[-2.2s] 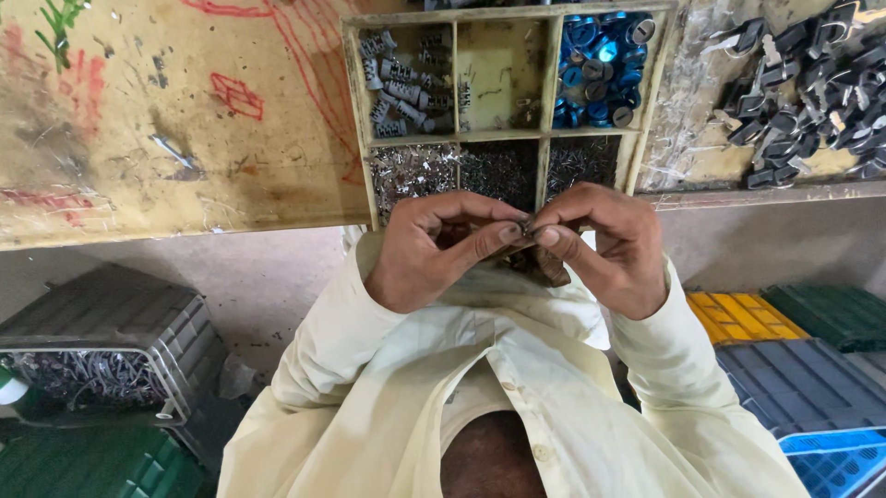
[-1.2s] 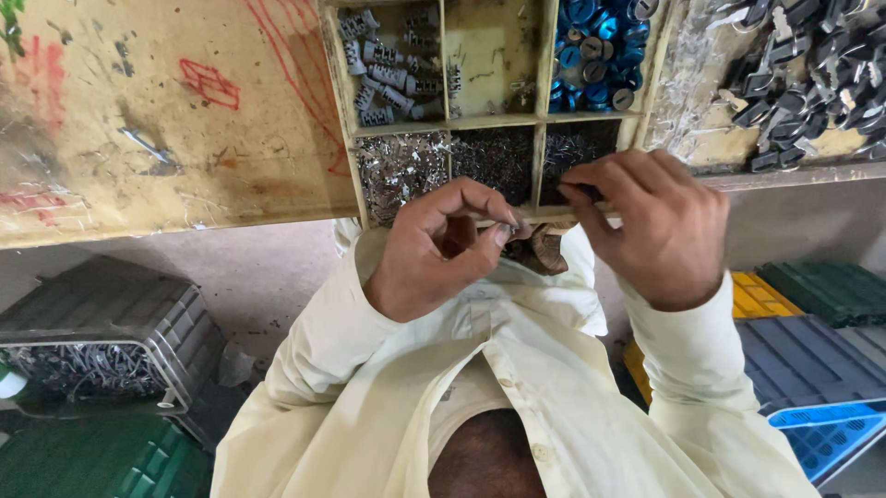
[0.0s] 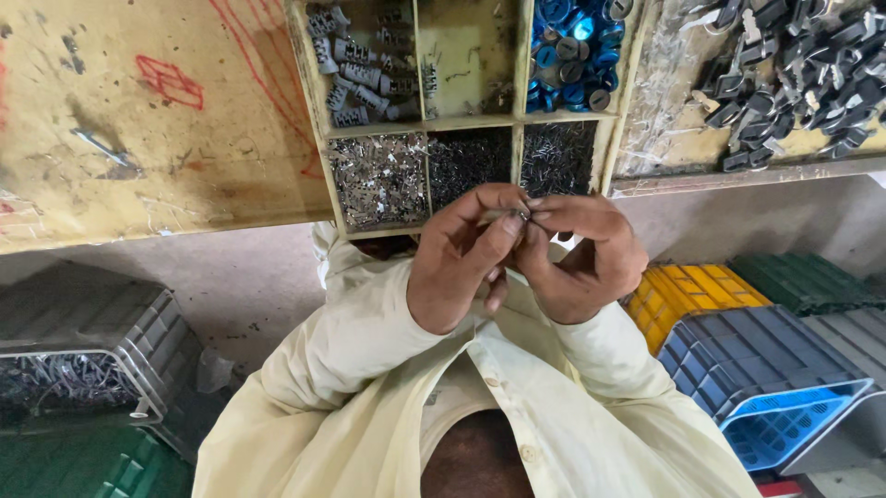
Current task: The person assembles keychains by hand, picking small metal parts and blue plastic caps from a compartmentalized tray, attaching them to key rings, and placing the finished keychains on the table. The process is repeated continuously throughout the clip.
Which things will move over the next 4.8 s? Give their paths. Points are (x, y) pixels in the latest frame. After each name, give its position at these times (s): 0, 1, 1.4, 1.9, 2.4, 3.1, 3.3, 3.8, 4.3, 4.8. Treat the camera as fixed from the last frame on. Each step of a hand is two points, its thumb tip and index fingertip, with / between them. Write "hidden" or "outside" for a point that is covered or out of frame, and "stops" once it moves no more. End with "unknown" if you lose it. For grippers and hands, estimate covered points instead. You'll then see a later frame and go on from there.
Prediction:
gray slotted lock cylinder: hidden (330, 84) (488, 227) (485, 241) (457, 233) (481, 257) (489, 265) (483, 238) (493, 234) (499, 229)
blue round cap: hidden hidden hidden hidden hidden hidden hidden hidden (517, 214) (507, 230)
tiny metal lock part: (523, 216) (370, 226) (438, 241) (460, 243) hidden hidden hidden hidden hidden hidden
left hand: (506, 227)/(523, 211) (358, 236)/(355, 220) (421, 254)/(420, 237) (454, 259)/(438, 241) (455, 261)/(430, 238) (477, 250)/(475, 217) (467, 287)/(483, 248) (475, 274)/(485, 237) (483, 260)/(501, 218) (493, 248)/(503, 210)
right hand: (532, 221)/(553, 216) (369, 97)/(368, 67) (485, 245)/(502, 199) (497, 242)/(495, 224) (484, 238)/(470, 226) (492, 225)/(505, 198) (473, 279)/(506, 276) (566, 78)/(571, 72) (515, 216)/(543, 218) (527, 239)/(531, 225)

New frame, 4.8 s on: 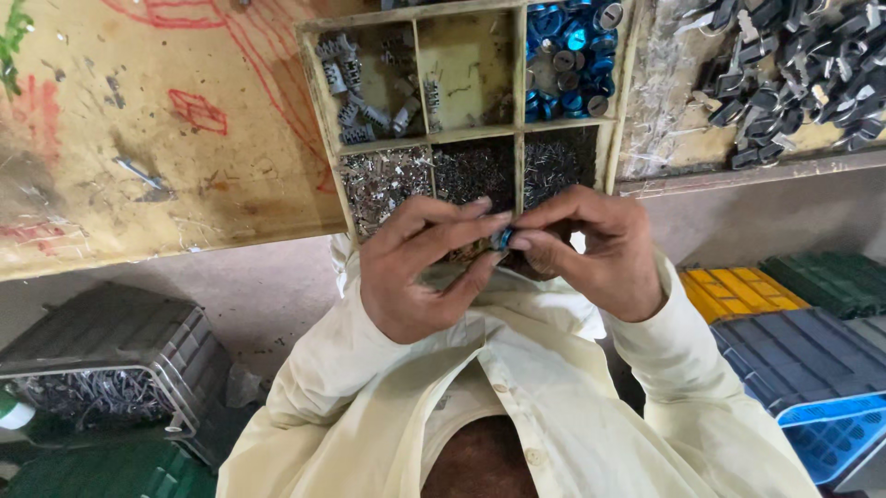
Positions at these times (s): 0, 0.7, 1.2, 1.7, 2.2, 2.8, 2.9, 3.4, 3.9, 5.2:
gray slotted lock cylinder: (496, 239) (493, 251) (492, 258) (492, 121) hidden hidden hidden hidden hidden hidden
blue round cap: (505, 239) (520, 272) (509, 258) (509, 132) hidden hidden hidden hidden hidden hidden
black-headed keys on ring: hidden (767, 58) (541, 248) (509, 191) hidden hidden hidden hidden hidden hidden
tiny metal lock part: hidden hidden hidden hidden hidden hidden hidden (420, 246) (451, 244) (483, 232)
left hand: (492, 258)/(498, 221) (511, 291)/(523, 257) (499, 280)/(503, 246) (442, 317)/(452, 267) (393, 231)/(388, 216) (402, 239)/(397, 223) (401, 250)/(396, 232) (406, 251)/(410, 240) (441, 249)/(439, 236) (461, 244)/(470, 222)
right hand: (527, 248)/(530, 235) (742, 65)/(800, 50) (586, 271)/(568, 249) (517, 214)/(508, 163) (489, 211)/(490, 196) (468, 215)/(465, 196) (466, 213)/(462, 194) (467, 215)/(469, 198) (469, 218)/(465, 192) (514, 243)/(504, 228)

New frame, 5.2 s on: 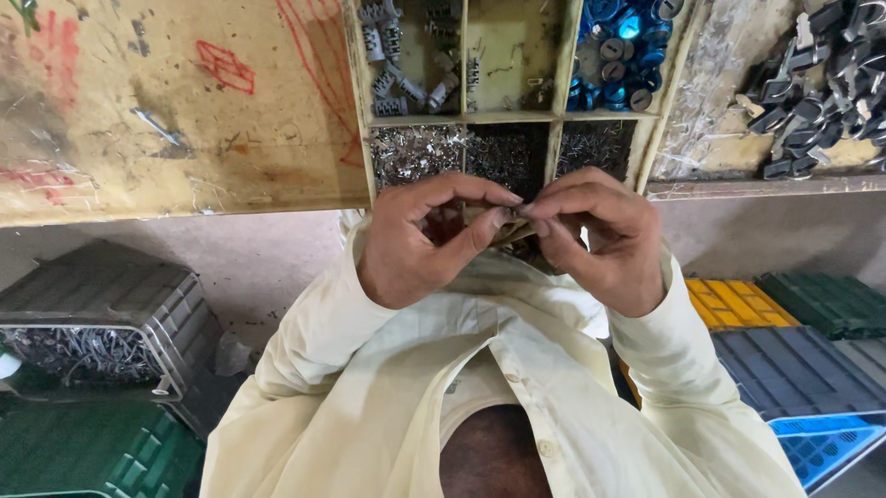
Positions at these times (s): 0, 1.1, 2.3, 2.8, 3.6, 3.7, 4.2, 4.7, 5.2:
gray slotted lock cylinder: hidden hidden hidden hidden hidden (396, 95) (517, 227) (493, 207) (516, 255)
tiny metal lock part: (515, 213) (501, 242) (554, 199) (555, 193) (448, 225) (430, 222) (502, 225) hidden hidden
left hand: (494, 223)/(504, 201) (496, 262)/(495, 233) (533, 203)/(553, 198) (533, 202)/(550, 195) (432, 233)/(435, 220) (419, 230)/(419, 215) (489, 240)/(481, 224) (496, 232)/(472, 213) (501, 270)/(524, 232)
right hand: (544, 228)/(537, 210) (548, 206)/(567, 187) (566, 213)/(587, 210) (564, 210)/(585, 207) (408, 103)/(399, 78) (420, 104)/(408, 75) (530, 235)/(547, 199) (531, 224)/(515, 208) (516, 275)/(533, 277)

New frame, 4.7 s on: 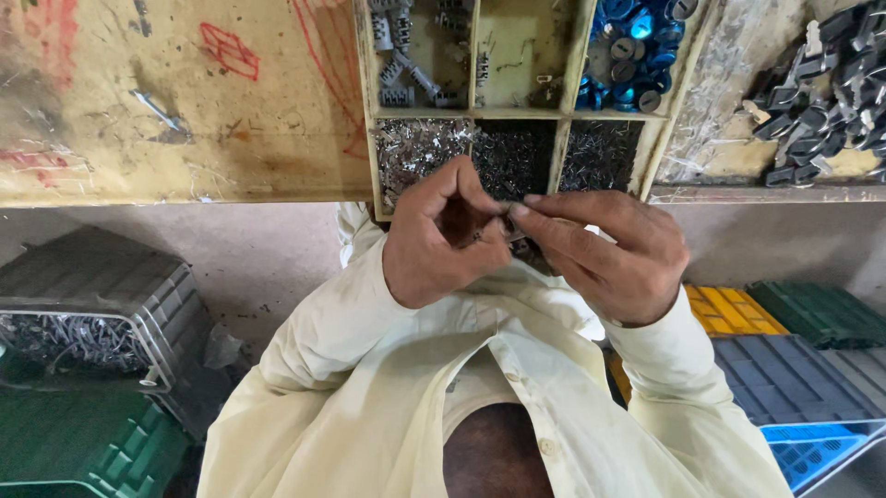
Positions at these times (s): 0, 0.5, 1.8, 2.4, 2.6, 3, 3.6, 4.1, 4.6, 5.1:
gray slotted lock cylinder: (508, 212) (530, 263) (539, 216) (541, 229) (541, 233) (542, 241) (679, 154) (710, 91) stops
blue round cap: hidden hidden (547, 222) (586, 271) (573, 251) (565, 248) (699, 165) (711, 108) stops
black-headed keys on ring: hidden hidden hidden hidden (810, 117) (617, 246) (728, 190) (715, 130) stops
tiny metal lock part: hidden hidden hidden hidden hidden hidden hidden hidden (442, 202) (496, 210)
left hand: (505, 236)/(482, 217) (511, 276)/(536, 238) (518, 234)/(533, 193) (568, 295)/(585, 254) (547, 272)/(564, 235) (541, 265)/(557, 233) (483, 245)/(467, 214) (436, 215)/(427, 199) (432, 211)/(431, 197) (498, 204)/(502, 181)
right hand: (541, 230)/(527, 213) (525, 281)/(545, 284) (562, 227)/(567, 211) (750, 105)/(812, 113) (803, 121)/(828, 129) (621, 246)/(648, 228) (691, 184)/(713, 170) (511, 188)/(508, 168) (521, 203)/(531, 190) (572, 212)/(572, 203)

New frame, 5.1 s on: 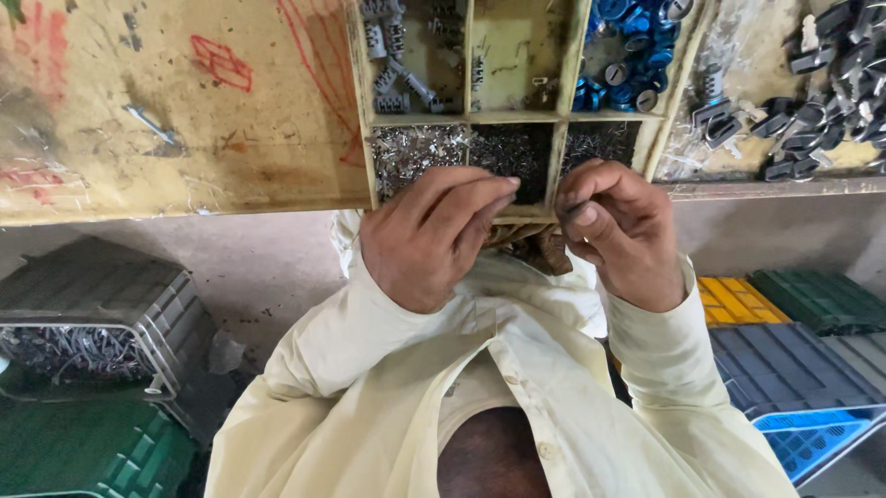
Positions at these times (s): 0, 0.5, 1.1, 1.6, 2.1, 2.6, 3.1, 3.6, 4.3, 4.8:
tiny metal lock part: (500, 207) (559, 216) (551, 220) (546, 227) (542, 222) (528, 220) (529, 222) (525, 225) (526, 238) (522, 223)
left hand: (501, 201)/(506, 178) (540, 224)/(554, 194) (531, 225)/(539, 205) (526, 236)/(529, 215) (516, 227)/(526, 219) (512, 232)/(514, 226) (510, 232)/(513, 226) (508, 235)/(511, 230) (516, 248)/(507, 228) (509, 229)/(503, 217)
right hand: (578, 207)/(579, 198) (583, 214)/(572, 213) (576, 217)/(564, 220) (550, 226)/(577, 213) (560, 225)/(563, 216) (538, 230)/(556, 215) (544, 220)/(558, 215) (538, 224)/(550, 220) (538, 235)/(552, 213) (544, 218)/(548, 196)

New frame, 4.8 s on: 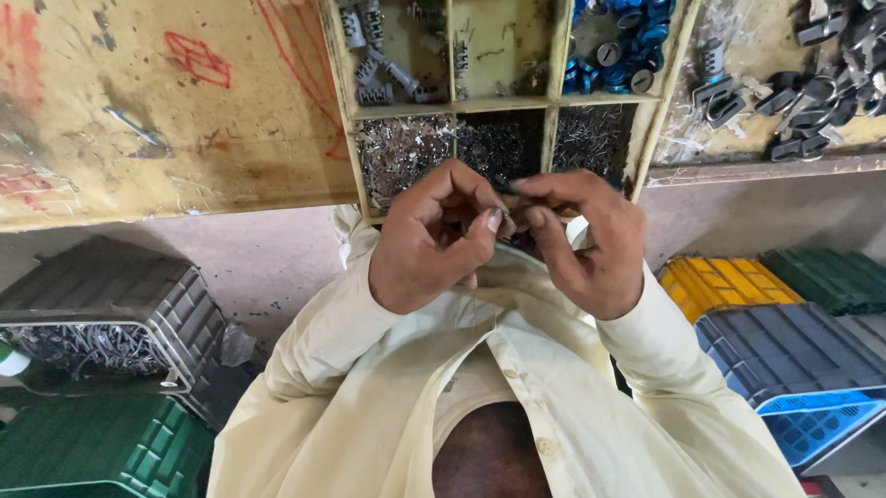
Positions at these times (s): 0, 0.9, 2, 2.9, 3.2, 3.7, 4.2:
tiny metal lock part: (505, 219) (510, 237) (512, 224) (554, 228) (574, 221) (578, 204) (559, 202)
left hand: (492, 226)/(487, 213) (495, 248)/(492, 228) (495, 235)/(491, 217) (535, 238)/(544, 219) (557, 232)/(562, 215) (557, 213)/(579, 209) (542, 216)/(558, 207)
right hand: (530, 212)/(532, 190) (526, 240)/(537, 222) (524, 228)/(538, 212) (598, 180)/(616, 177) (635, 193)/(651, 185) (591, 209)/(612, 211) (563, 210)/(582, 216)

